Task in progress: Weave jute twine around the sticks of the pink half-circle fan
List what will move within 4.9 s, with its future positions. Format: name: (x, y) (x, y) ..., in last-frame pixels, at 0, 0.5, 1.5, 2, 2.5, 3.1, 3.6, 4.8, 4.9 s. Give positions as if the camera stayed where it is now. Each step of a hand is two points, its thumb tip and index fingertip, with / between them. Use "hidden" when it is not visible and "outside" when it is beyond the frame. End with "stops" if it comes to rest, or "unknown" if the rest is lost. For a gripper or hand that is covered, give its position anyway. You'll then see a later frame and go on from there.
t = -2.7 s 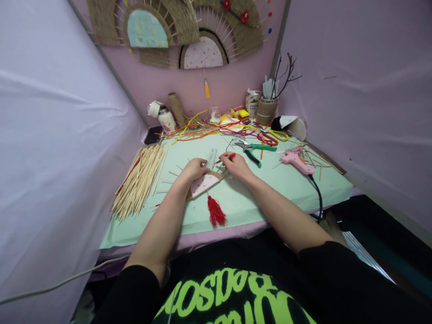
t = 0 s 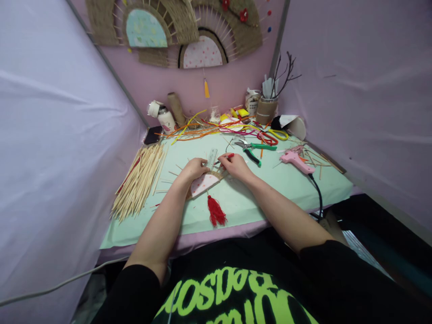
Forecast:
clear plastic ruler: (212, 159) (212, 159) (212, 160) (206, 152) (213, 153) (215, 159) stops
left hand: (209, 169)/(208, 163) (209, 169)/(208, 162) (209, 169)/(207, 162) (204, 162)/(201, 154) (210, 161)/(207, 153) (211, 168)/(210, 159) stops
right hand: (221, 158)/(219, 165) (221, 158)/(219, 165) (222, 158)/(220, 164) (226, 157)/(223, 154) (220, 162)/(216, 158) (223, 159)/(219, 156) (223, 159)/(219, 156) (227, 160)/(223, 161) (228, 159)/(224, 161)

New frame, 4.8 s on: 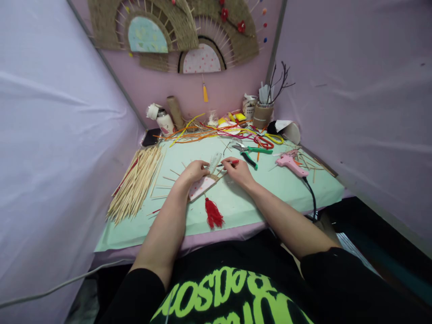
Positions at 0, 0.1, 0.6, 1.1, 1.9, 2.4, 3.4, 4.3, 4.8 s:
clear plastic ruler: (215, 163) (215, 163) (215, 163) (214, 163) (214, 162) (215, 163) (214, 163) (215, 163) (213, 154)
left hand: (209, 172)/(209, 164) (209, 172)/(209, 165) (209, 172)/(209, 165) (209, 172)/(209, 165) (209, 172)/(209, 165) (209, 172)/(209, 165) (209, 172)/(209, 165) (209, 171)/(210, 165) (211, 163)/(210, 154)
right hand: (225, 162)/(221, 164) (225, 162)/(222, 163) (224, 162)/(220, 166) (224, 162)/(220, 167) (224, 163)/(221, 168) (223, 162)/(220, 168) (225, 162)/(221, 168) (228, 161)/(224, 165) (229, 159)/(225, 156)

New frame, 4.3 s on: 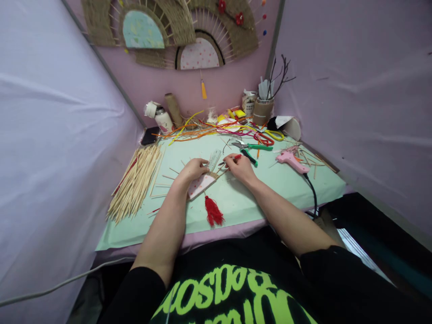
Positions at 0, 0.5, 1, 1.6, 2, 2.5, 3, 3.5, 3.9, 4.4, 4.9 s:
clear plastic ruler: (214, 161) (212, 152) (216, 160) stops
left hand: (209, 169)/(209, 162) (210, 161)/(209, 152) (211, 165)/(212, 157) (210, 167)/(212, 159) stops
right hand: (227, 158)/(223, 163) (228, 157)/(225, 153) (224, 160)/(220, 157) (223, 161)/(220, 158) (223, 161)/(220, 158) (226, 156)/(222, 156) (228, 158)/(225, 166) stops

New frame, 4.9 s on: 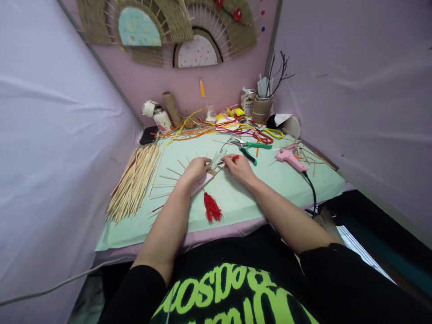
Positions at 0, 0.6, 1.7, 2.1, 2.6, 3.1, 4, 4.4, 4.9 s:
clear plastic ruler: (217, 160) (217, 160) (206, 143) (216, 145) (222, 163) stops
red pen: (231, 159) (230, 159) (241, 152) (241, 163) (237, 167) stops
left hand: (210, 167)/(212, 161) (210, 167)/(212, 162) (202, 150)/(201, 142) (209, 156)/(210, 148) (214, 166)/(218, 160) stops
right hand: (226, 158)/(223, 165) (226, 158)/(222, 165) (238, 148)/(231, 151) (236, 164)/(231, 162) (233, 168)/(227, 167) stops

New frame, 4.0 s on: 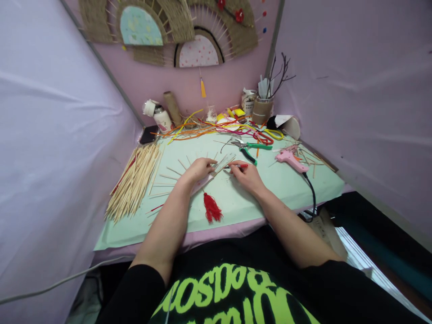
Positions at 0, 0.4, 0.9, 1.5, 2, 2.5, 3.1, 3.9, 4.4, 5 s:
clear plastic ruler: (223, 163) (224, 163) (224, 163) (223, 163) (224, 163) (213, 147) (159, 137) (181, 153) (192, 160) (192, 161)
red pen: (238, 167) (237, 167) (236, 167) (237, 167) (236, 167) (241, 164) (206, 162) stops
left hand: (214, 169)/(218, 162) (214, 169)/(218, 163) (214, 169)/(217, 163) (214, 169)/(217, 163) (213, 169)/(217, 163) (208, 156)/(208, 148) (161, 151)/(158, 143) (178, 161)/(175, 156) (190, 166)/(187, 162) (191, 168)/(188, 162)
right hand: (232, 166)/(227, 166) (232, 166)/(227, 166) (232, 166)/(227, 168) (232, 166)/(227, 168) (232, 166)/(227, 167) (235, 162)/(230, 161) (206, 179)/(199, 167) (197, 192)/(204, 173) stops

